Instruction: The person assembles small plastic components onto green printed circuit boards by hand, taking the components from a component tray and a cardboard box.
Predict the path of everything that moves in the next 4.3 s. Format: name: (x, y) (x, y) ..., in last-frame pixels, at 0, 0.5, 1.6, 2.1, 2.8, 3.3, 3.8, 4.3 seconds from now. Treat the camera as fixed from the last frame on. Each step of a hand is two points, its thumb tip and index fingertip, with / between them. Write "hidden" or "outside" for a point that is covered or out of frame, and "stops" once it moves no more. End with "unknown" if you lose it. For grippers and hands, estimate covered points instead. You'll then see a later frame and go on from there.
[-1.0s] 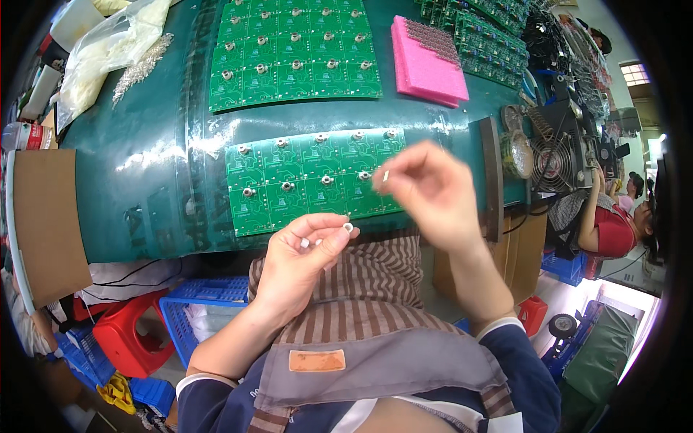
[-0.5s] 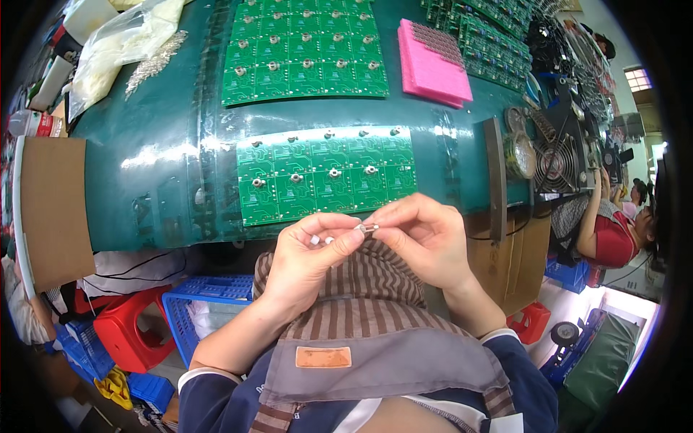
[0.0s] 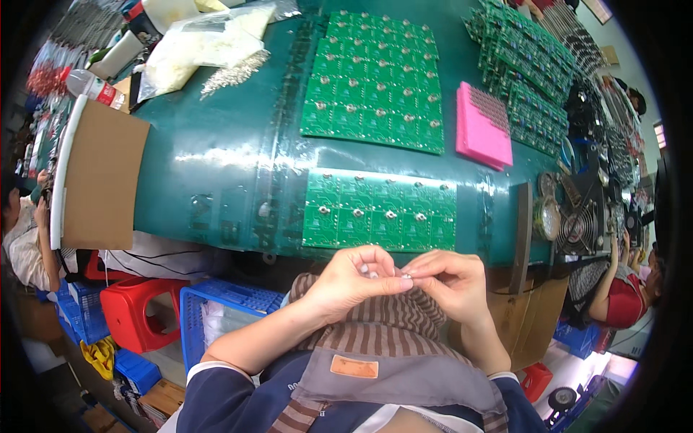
foam-backed brown cardboard sheet: (100, 179) (100, 179) (103, 174) (101, 175) (114, 137) (329, 224) (403, 149) (386, 176)
small white plastic spacer: (406, 277) (430, 235) (451, 217) (449, 217) (447, 218) hidden hidden hidden
left hand: (404, 281)/(394, 275) (242, 39)/(239, 41) (78, 195)/(57, 222) (92, 222)/(89, 229) (73, 256)/(71, 241) (230, 211)/(230, 176) (303, 159)/(331, 164) (312, 201)/(297, 183)
right hand: (414, 279)/(415, 274) (434, 240)/(437, 235) (459, 220)/(461, 214) (457, 219)/(459, 215) (456, 224)/(458, 217) (586, 203)/(519, 187) (485, 201)/(483, 172) (455, 206)/(460, 185)

